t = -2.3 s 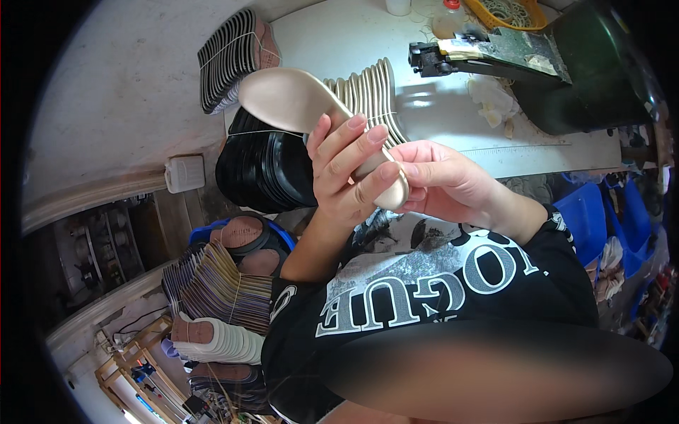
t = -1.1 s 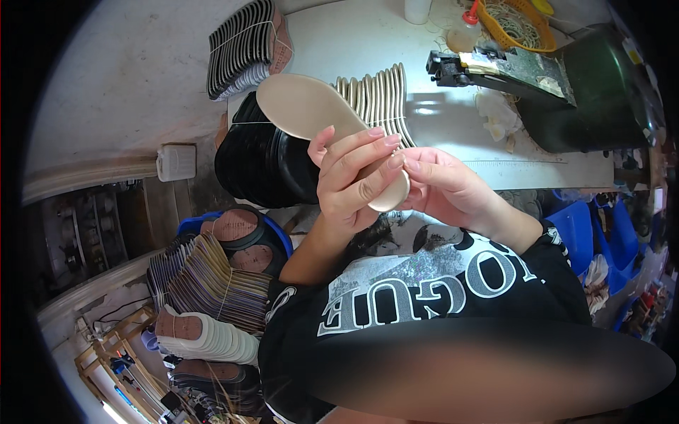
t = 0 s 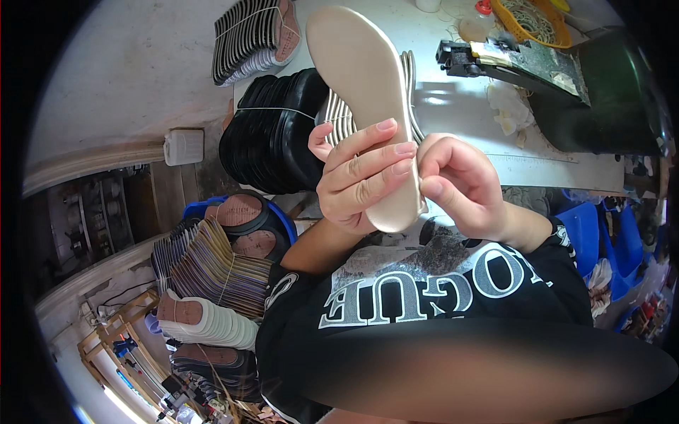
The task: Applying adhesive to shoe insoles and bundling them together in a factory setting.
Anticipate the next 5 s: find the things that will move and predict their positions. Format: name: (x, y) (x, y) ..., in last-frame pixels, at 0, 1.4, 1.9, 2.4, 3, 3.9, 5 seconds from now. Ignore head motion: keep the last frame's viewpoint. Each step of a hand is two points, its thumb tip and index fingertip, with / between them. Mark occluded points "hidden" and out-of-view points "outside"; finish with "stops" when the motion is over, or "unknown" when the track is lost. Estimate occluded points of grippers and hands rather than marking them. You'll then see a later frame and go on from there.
beige-edged insole: (373, 111) (395, 172) (367, 183) (346, 171) (352, 168) (367, 140) (371, 143)
white glue bottle with blue cap: (428, 3) (428, 3) (428, 3) outside (389, 3) (289, 18) (315, 7)
left hand: (414, 196)/(414, 167) (408, 139)/(419, 117) (371, 152)/(395, 148) (347, 144)/(368, 137) (351, 132)/(372, 125) (355, 101)/(364, 85) (362, 108)/(376, 92)
right hand: (425, 185)/(427, 182) (436, 116)/(433, 120) outside outside (406, 14)/outside (389, 23)/outside (385, 24)/(323, 13)

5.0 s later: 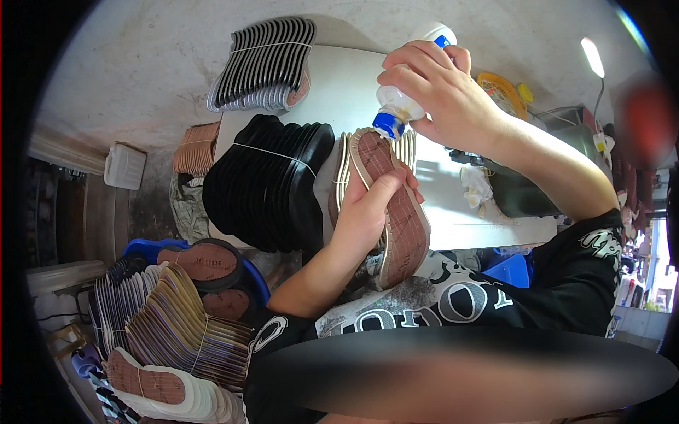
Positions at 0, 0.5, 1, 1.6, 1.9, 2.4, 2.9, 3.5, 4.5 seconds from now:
beige-edged insole: (395, 207) (393, 205) (378, 204) (397, 210) (414, 225) (437, 247) (459, 253) (463, 251) (434, 244)
white glue bottle with blue cap: (412, 87) (404, 85) (430, 65) (425, 69) stops
left hand: (393, 176)/(404, 165) (392, 173)/(400, 145) (379, 173)/(382, 146) (401, 183)/(402, 159) (416, 196)/(419, 171) (440, 214)/(436, 183) (458, 239)/(456, 172) (463, 241)/(459, 177) (441, 210)/(446, 193)
right hand: (420, 109)/(389, 85) (415, 113)/(394, 71) (425, 67)/(434, 58) (446, 152)/(415, 117) (455, 196)/(427, 164) (464, 216)/(458, 188) (469, 228)/(477, 182) (475, 233)/(475, 195) (490, 205)/(473, 192)

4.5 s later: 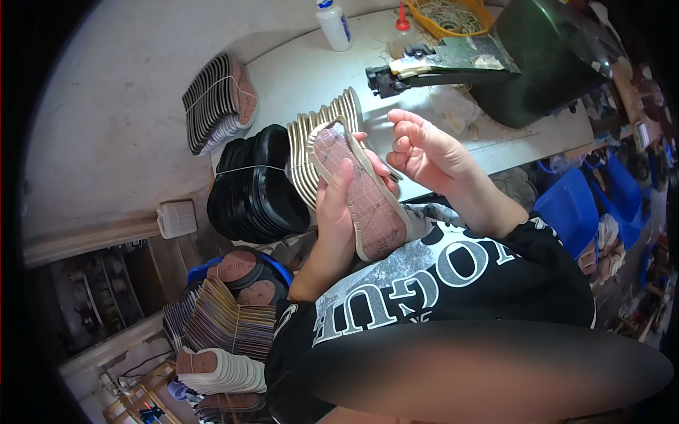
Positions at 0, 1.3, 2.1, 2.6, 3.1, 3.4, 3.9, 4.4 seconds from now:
beige-edged insole: (359, 192) (367, 178) (365, 180) (362, 179) (368, 176) (368, 174) (389, 177) (396, 182)
left hand: (339, 158)/(361, 136) (356, 152)/(367, 130) (353, 153)/(365, 131) (350, 151)/(361, 130) (356, 149)/(369, 128) (354, 146)/(367, 127) (378, 159)/(410, 140) (392, 174)/(424, 158)
right hand: (413, 125)/(391, 120) (459, 101)/(426, 88) (459, 93)/(438, 94) (445, 88)/(425, 82) (430, 111)/(408, 106) (418, 113)/(401, 128) (399, 106)/(371, 132) (402, 121)/(388, 149)

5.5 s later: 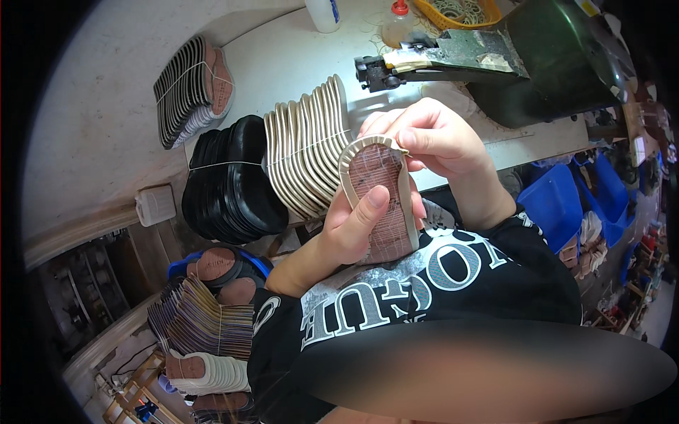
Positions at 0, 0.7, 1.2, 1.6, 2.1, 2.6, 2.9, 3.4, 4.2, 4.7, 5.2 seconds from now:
beige-edged insole: (381, 199) (369, 205) (370, 202) (368, 197) (371, 196) (348, 158) (358, 175) (371, 145) (353, 125) (353, 107) (351, 112)
left hand: (377, 188)/(414, 166) (364, 192)/(413, 172) (363, 189)/(407, 178) (363, 179)/(397, 173) (367, 183)/(413, 174) (360, 154)/(381, 123) (337, 148)/(378, 136) (372, 123)/(379, 99) (369, 82)/(364, 98) (383, 66)/(363, 80) (347, 68)/(352, 89)
right hand: (405, 137)/(387, 161) (390, 147)/(372, 163) (397, 156)/(382, 160) (386, 153)/(393, 147) (382, 128)/(366, 145) (400, 102)/(360, 97) (387, 152)/(370, 123) (391, 119)/(400, 126) (355, 118)/(344, 146) (377, 85)/(363, 121) (369, 164)/(351, 152)

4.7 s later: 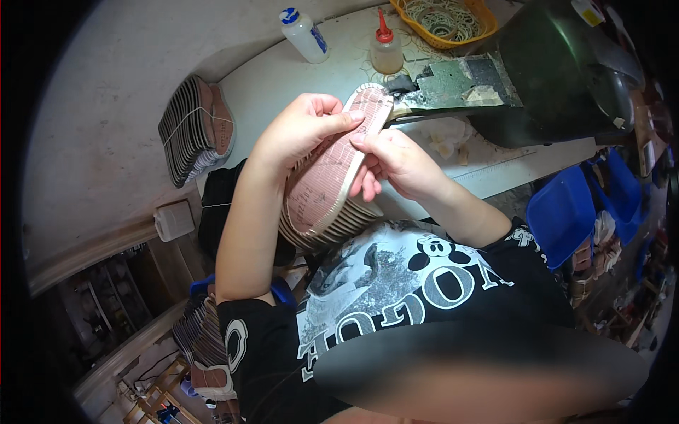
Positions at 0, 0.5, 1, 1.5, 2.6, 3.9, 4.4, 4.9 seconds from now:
beige-edged insole: (337, 159) (334, 168) (331, 211) (319, 208) (329, 192) (353, 157) (352, 157) (363, 155)
bundle of beige insoles: (339, 207) (339, 207) (339, 207) (339, 207) (339, 207) (315, 188) stops
left hand: (364, 113)/(346, 128) (327, 122)/(336, 139) (328, 161)/(345, 188) (295, 167)/(319, 174) (304, 174)/(294, 186) (355, 180)/(333, 166) (356, 175)/(345, 160) (353, 174)/(351, 161)
right hand: (358, 135)/(349, 171) (350, 223)/(336, 207) (336, 247)/(331, 245) (329, 253)/(320, 225) (377, 217)/(345, 197) (372, 191)/(359, 154) (376, 193)/(360, 155) (380, 185)/(372, 154)

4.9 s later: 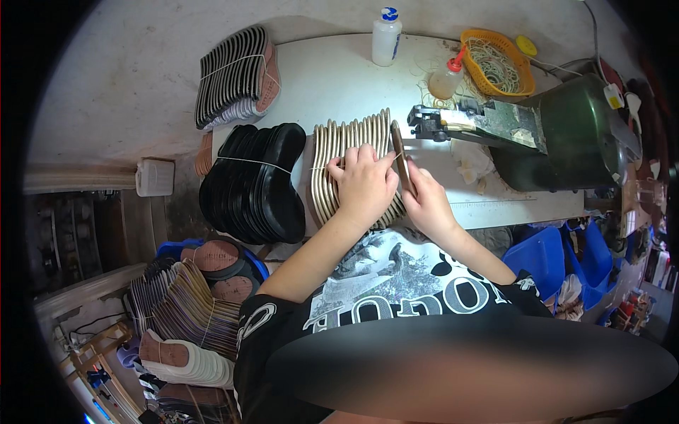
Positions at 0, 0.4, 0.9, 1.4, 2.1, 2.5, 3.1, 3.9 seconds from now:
bundle of beige insoles: (354, 172) (355, 173) (355, 174) (355, 176) (329, 169) (226, 67) stops
bundle of black insoles: (254, 182) (254, 182) (254, 182) (254, 182) (254, 182) (254, 182) (259, 184) (320, 175)
left hand: (390, 173)/(390, 160) (388, 170)/(389, 160) (374, 178)/(359, 177) (329, 177)/(320, 188) (292, 174)/(289, 158) (185, 75)/(192, 71) (230, 154)/(223, 164) (306, 186)/(297, 147)
right hand: (409, 191)/(409, 161) (395, 170)/(401, 149) (384, 178)/(394, 174) (398, 168)/(402, 186) (386, 218)/(376, 158) (261, 74)/(267, 56) (298, 177)/(300, 150) (359, 166)/(356, 137)

